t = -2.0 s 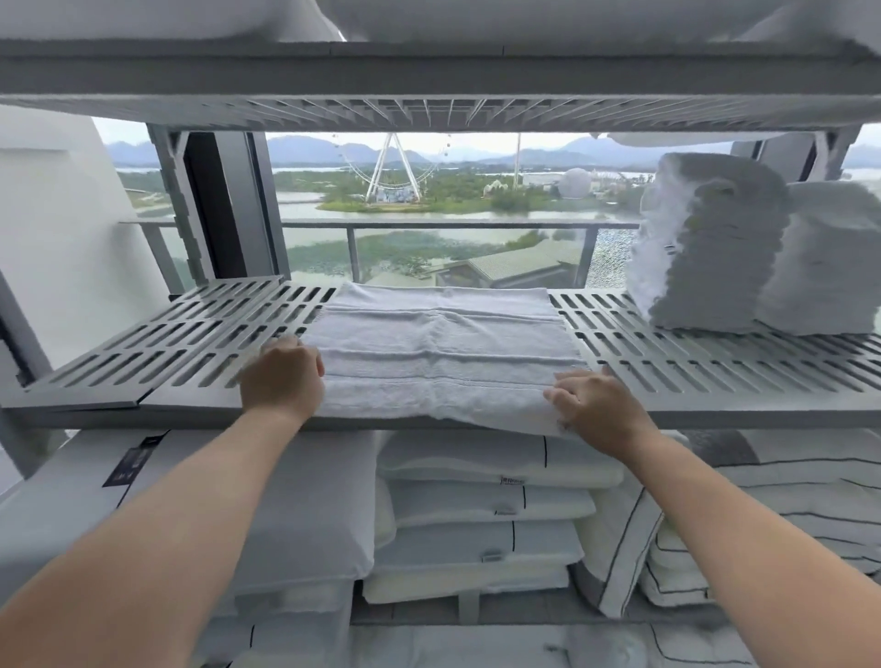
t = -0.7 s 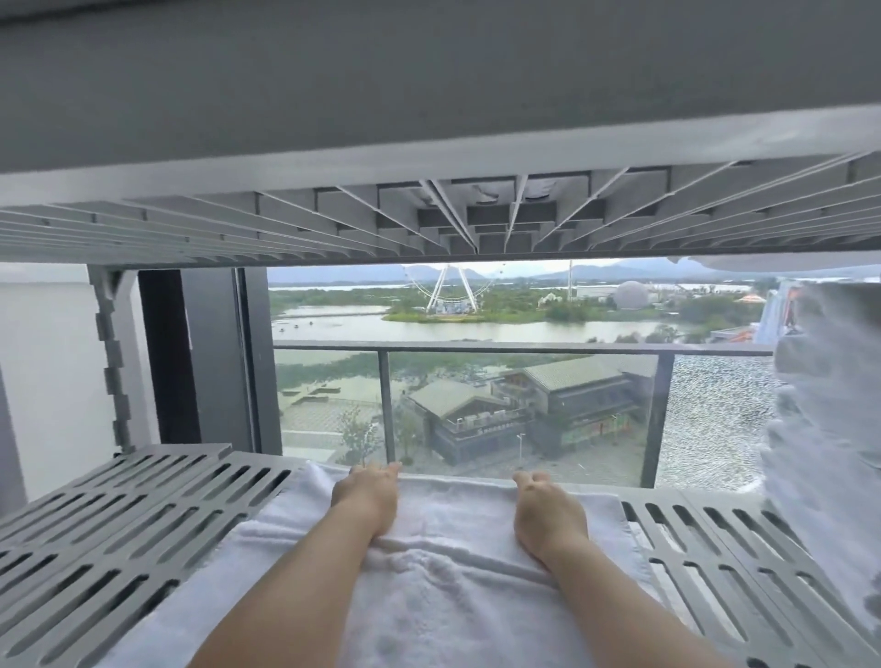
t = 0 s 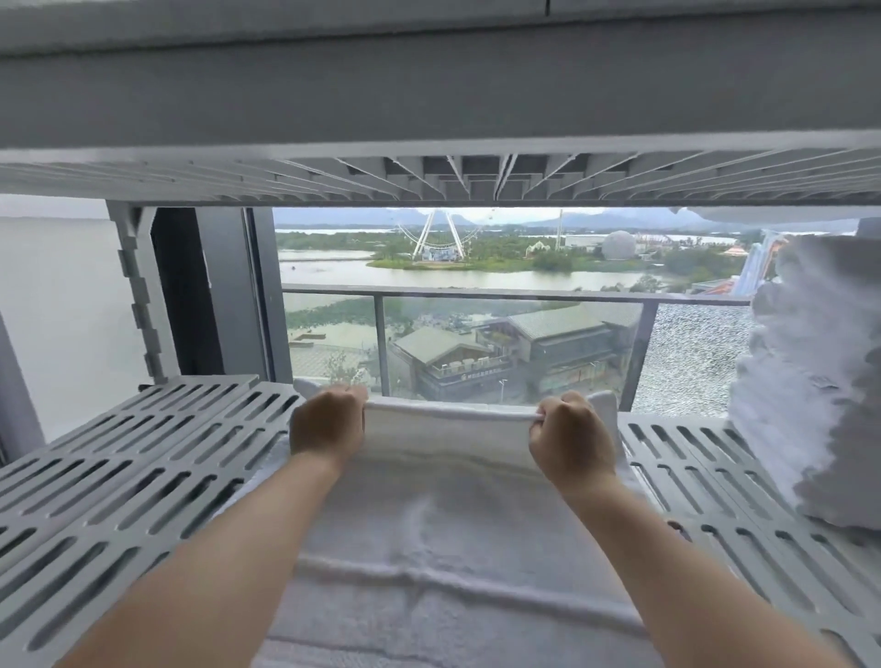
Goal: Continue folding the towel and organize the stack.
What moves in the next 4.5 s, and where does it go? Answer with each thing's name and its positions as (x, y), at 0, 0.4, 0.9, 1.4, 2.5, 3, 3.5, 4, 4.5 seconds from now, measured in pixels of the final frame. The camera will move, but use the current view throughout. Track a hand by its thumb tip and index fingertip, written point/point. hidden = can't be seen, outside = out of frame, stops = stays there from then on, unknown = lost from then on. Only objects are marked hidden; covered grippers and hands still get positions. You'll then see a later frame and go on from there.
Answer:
white hand towel: (440, 516) (423, 604) (421, 612) (405, 618) (419, 604) (449, 505) (443, 510) (432, 516) (420, 507)
left hand: (341, 408)/(352, 416) (295, 491)/(312, 494) (267, 532)/(290, 541) (289, 562)/(310, 526) (229, 577)/(271, 560) (351, 454)/(367, 449) (398, 460)/(433, 446) (469, 514)/(471, 473) (467, 513)/(468, 475)
right hand: (550, 419)/(548, 421) (578, 541)/(568, 546) (608, 592)/(581, 588) (525, 609)/(512, 622) (648, 641)/(607, 584) (593, 487)/(579, 483) (576, 492)/(642, 496) (614, 542)/(673, 545) (597, 497)/(621, 521)

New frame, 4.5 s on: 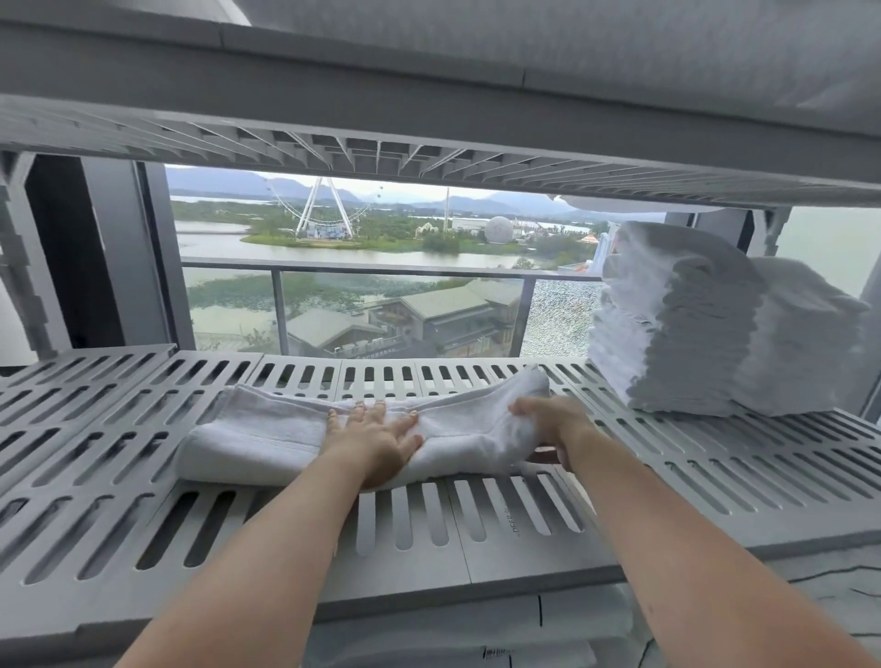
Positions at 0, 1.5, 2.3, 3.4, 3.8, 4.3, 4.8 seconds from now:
white hand towel: (379, 434) (320, 438) (739, 373) (822, 267) (777, 260) (783, 259) (796, 264)
left hand: (420, 431)/(414, 406) (283, 393)/(267, 404) (696, 429)/(734, 377) (805, 264)/(806, 241) (783, 267)/(759, 265) (816, 272)/(787, 250) (788, 318)/(750, 311)
right hand: (514, 406)/(529, 422) (282, 432)/(322, 483) (843, 428)/(833, 384) outside/(879, 249) (845, 272)/(840, 265) (839, 260)/(824, 257) (863, 343)/(832, 347)

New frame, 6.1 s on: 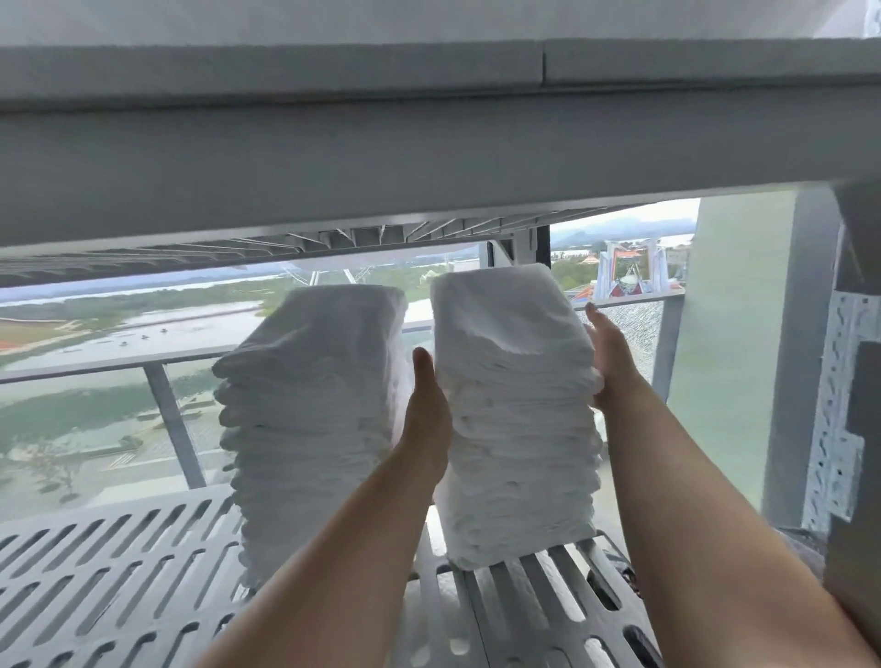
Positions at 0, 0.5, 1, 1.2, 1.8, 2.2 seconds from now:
left hand: (419, 346)/(462, 360) (446, 339)/(458, 349) (440, 328)/(449, 348) (439, 325)/(422, 310) (483, 321)/(478, 326) (469, 283)/(459, 299)

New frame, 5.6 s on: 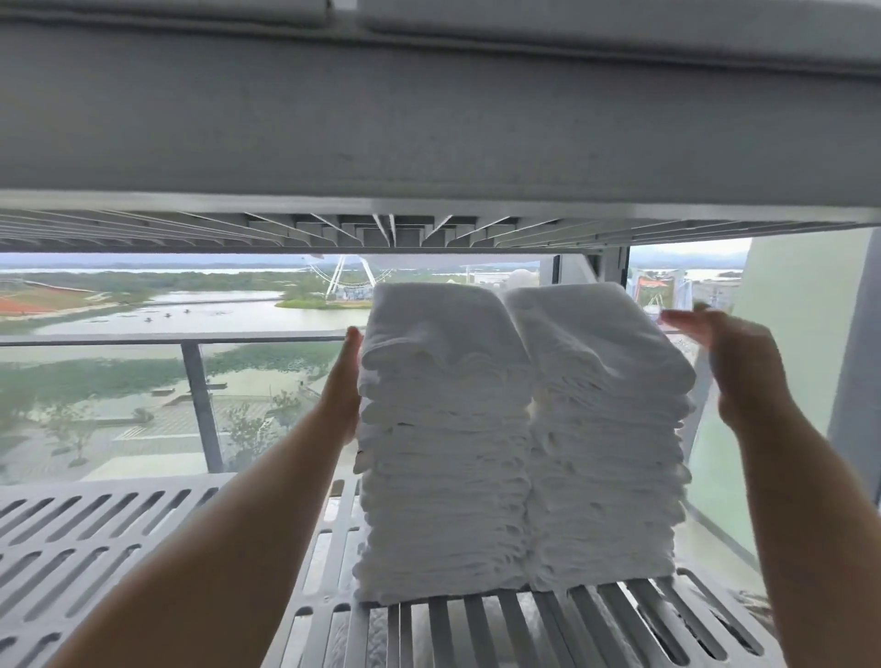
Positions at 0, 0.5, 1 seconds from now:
stack of folded white towels: (443, 443) (426, 447) (421, 453)
right hand: (689, 309)/(666, 321) (407, 374)/(427, 345) (409, 380)/(431, 364)

